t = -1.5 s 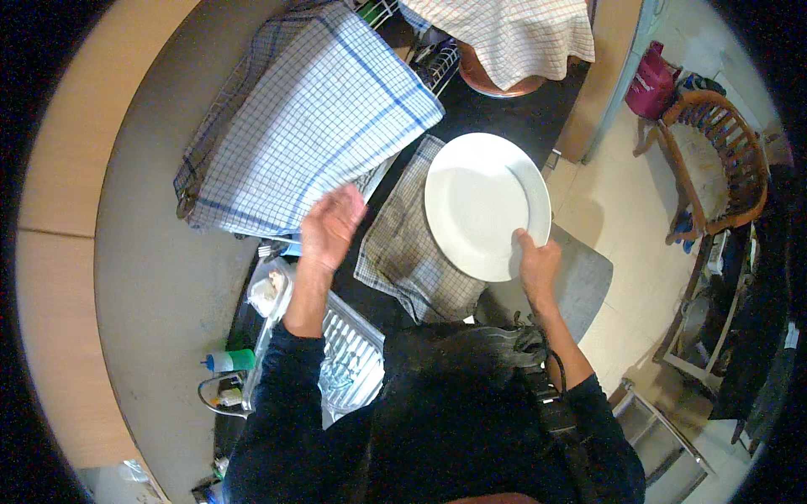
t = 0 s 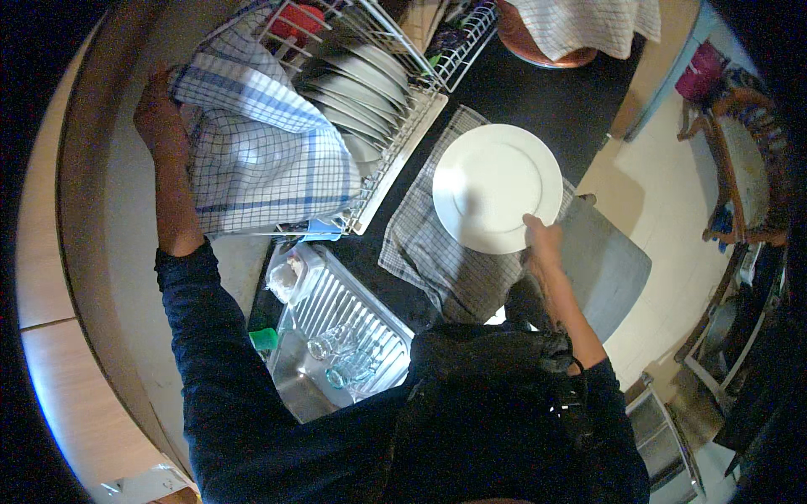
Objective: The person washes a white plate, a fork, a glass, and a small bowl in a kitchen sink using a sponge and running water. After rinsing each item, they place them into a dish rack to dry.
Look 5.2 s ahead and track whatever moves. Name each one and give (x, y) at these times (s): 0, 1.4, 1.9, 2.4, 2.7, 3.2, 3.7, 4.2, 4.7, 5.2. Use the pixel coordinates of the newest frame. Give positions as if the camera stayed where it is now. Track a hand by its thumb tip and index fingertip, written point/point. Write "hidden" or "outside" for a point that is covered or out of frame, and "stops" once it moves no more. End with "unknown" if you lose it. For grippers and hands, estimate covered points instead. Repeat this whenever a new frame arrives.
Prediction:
large white plate: (497, 189) (482, 197) stops
blue and white checked towel: (258, 139) (243, 155) (254, 152) (250, 187) stops
white bowl with small blue logo: hidden (365, 67) (450, 91) (509, 203) (488, 218) (397, 239) (375, 242) (350, 246) stops
left hand: (167, 73)/(172, 66) (132, 115)/(148, 100) (155, 105)/(163, 99) (298, 165)/(292, 137) (286, 194)/(289, 182) (280, 259)/(274, 233) (355, 255)/(359, 239) (346, 266)/(343, 254) (351, 275)/(354, 264) (352, 267)/(356, 254)
right hand: (524, 217)/(531, 211) (395, 74)/(388, 46) (491, 124)/(495, 91) (545, 236)/(547, 225) (525, 246)/(532, 222) (458, 260)/(419, 232) (431, 252)/(391, 251) (372, 144)/(371, 135) (352, 128)/(359, 125) (359, 142)/(370, 138)

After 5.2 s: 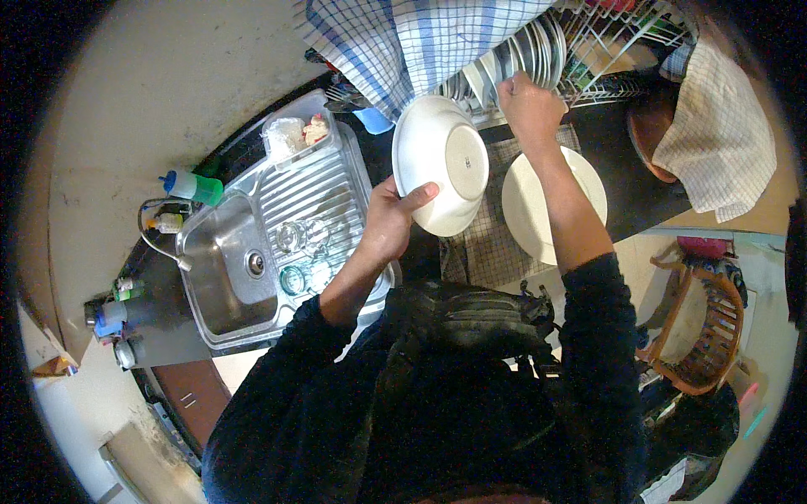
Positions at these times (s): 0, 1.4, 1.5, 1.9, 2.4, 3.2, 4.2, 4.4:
white bowl with small blue logo: (441, 165) (418, 148) (419, 144) (416, 138) (431, 110) (457, 63) (476, 73) (463, 67)
left hand: (435, 187)/(434, 174) (411, 176)/(405, 163) (411, 175)/(406, 161) (415, 169)/(412, 157) (437, 137)/(430, 121) (462, 51)/(458, 44) (483, 69)/(472, 71) (440, 72)/(443, 54)
right hand: (507, 83)/(518, 88) (484, 236)/(486, 248) (484, 238)/(487, 248) (491, 150)/(506, 143) (483, 54)/(498, 41) (486, 58)/(504, 52) (497, 177)/(500, 167) (482, 226)/(488, 201)

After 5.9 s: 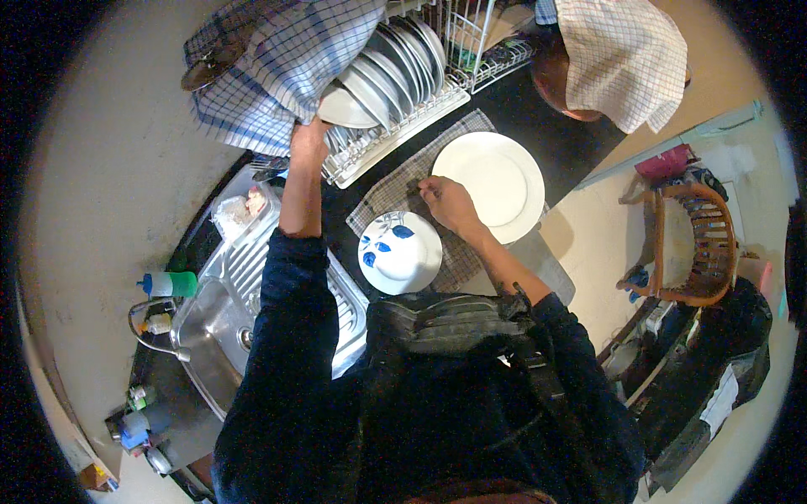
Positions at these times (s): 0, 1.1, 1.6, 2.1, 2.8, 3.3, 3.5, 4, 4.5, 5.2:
large white plate: (490, 185) (504, 140) (469, 43) (447, 38) (463, 42) stops
white bowl with small blue logo: (345, 107) (355, 110) (358, 111) (357, 111) (352, 135) (371, 192) (426, 201) (493, 184) (489, 187) (469, 140)
left hand: (323, 105)/(315, 97) (330, 102)/(323, 101) (334, 103)/(321, 100) (333, 104)/(328, 107) (325, 156)/(326, 160) (350, 198)/(356, 196) (414, 187)/(423, 193) (327, 88)/(319, 86) (341, 63)/(353, 67) (376, 51)/(367, 31)
right hand: (427, 192)/(426, 185) (532, 170)/(542, 147) (501, 63)/(497, 38) (462, 32)/(464, 15) (470, 146)/(469, 137) (415, 237)/(429, 178) (438, 232)/(462, 195) (501, 210)/(505, 204) (502, 214)/(507, 209) (494, 185)/(509, 153)

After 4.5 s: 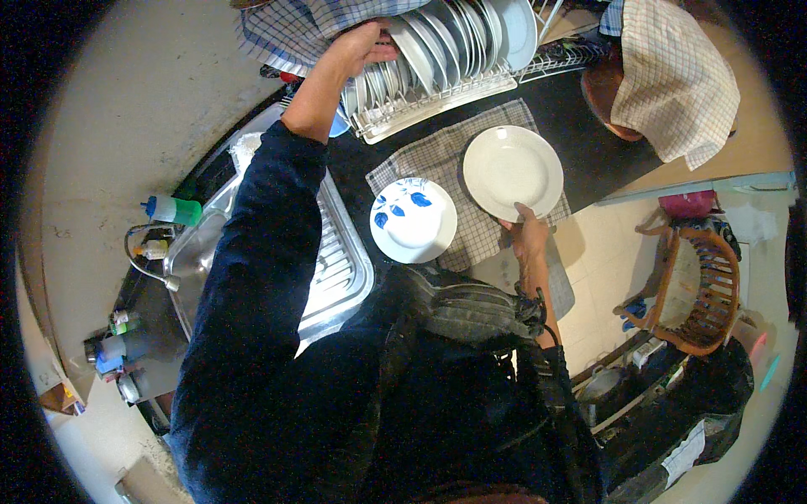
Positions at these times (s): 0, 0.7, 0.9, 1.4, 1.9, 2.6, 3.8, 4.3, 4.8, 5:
blue and white checked towel: (315, 23) (315, 23) (315, 23) (315, 23) (315, 23) (315, 23) (315, 70) (308, 64) (342, 2) (342, 2)
white bowl with small blue logo: (512, 174) (505, 120) (478, 93) (416, 87) (391, 63) (406, 49) (422, 58) (422, 58) (422, 58) hidden
small plate with blue leaf pattern: (412, 219) (412, 219) (412, 219) (412, 219) (412, 219) (412, 219) (412, 220) (409, 182) (431, 114) (427, 62)
left hand: (387, 21)/(398, 28) (424, 15)/outside (420, 26)/(414, 9) (376, 40)/(379, 29) (357, 25)/(371, 23) outside (389, 106)/(389, 92) (374, 103)/(371, 89) (408, 113)/(398, 78) (404, 57)/(391, 33)
right hand: (520, 203)/(525, 200) (521, 170)/(542, 142) (504, 141)/(522, 105) (453, 134)/(453, 96) (415, 95)/(404, 65) (416, 62)/(407, 29) (445, 196)/(460, 187) (441, 180)/(448, 173) (452, 171)/(451, 134) (458, 110)/(454, 75)

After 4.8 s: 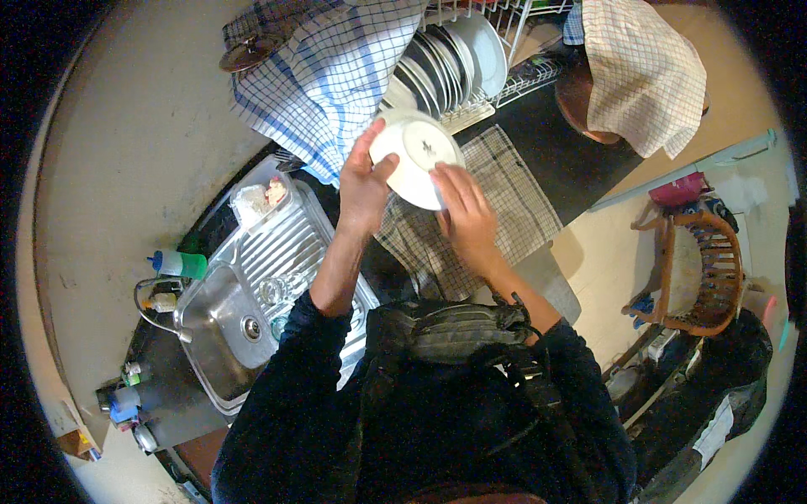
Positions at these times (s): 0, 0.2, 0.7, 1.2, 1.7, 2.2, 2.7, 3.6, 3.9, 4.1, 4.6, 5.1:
blue and white checked towel: (328, 78) (328, 78) (328, 78) (328, 78) (363, 51) (364, 32) (360, 56) (394, 59) (390, 60) (396, 65) (397, 62) (422, 59)
small plate with blue leaf pattern: (417, 157) (409, 109) (408, 68) hidden hidden hidden hidden hidden hidden hidden hidden hidden
left hand: (396, 157)/(382, 124) (386, 104)/(371, 82) (387, 64)/(382, 54) (399, 80)/(400, 65) outside outside outside (477, 142)/(487, 128) outside (276, 22)/(278, 16) (239, 18)/(243, 2) (229, 318)/(223, 293)
right hand: (445, 206)/(438, 172) (442, 148)/(434, 116) (423, 86)/(415, 64) (413, 71)/(416, 77) (396, 80)/(400, 80) (413, 76)/(413, 73) (529, 35)/(515, 27) (523, 9)/(521, 9) outside outside outside (540, 283)/(534, 270)

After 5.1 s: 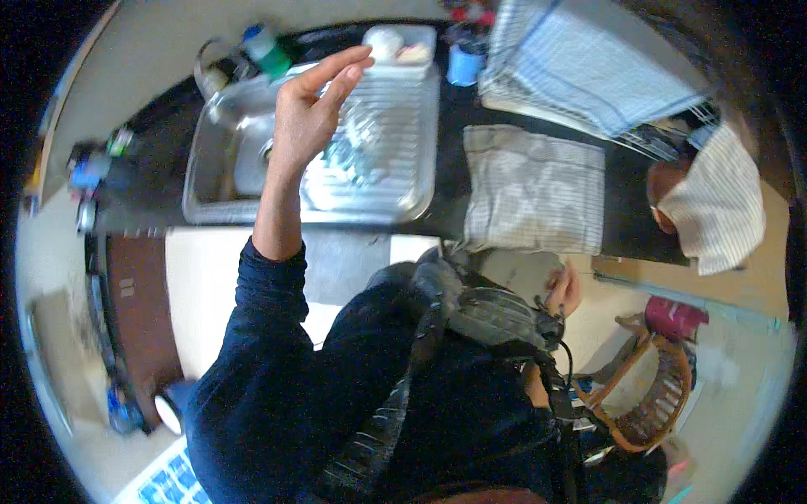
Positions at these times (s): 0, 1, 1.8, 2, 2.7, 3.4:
blue-tinted drinking glass: (345, 161) (349, 156) (344, 199) (425, 281) (509, 453) outside
clear glass mug: (358, 126) (338, 129) (443, 311) (458, 444) (505, 500) outside
left hand: (360, 69)/(367, 53) (368, 169)/(339, 141) (348, 188)/(350, 158) (427, 273)/(444, 245) (501, 455)/(525, 451) outside
right hand: (564, 272)/(564, 260) (356, 137)/(368, 100) (471, 290)/(486, 281) (475, 430)/(479, 415) (511, 493)/(508, 486) outside

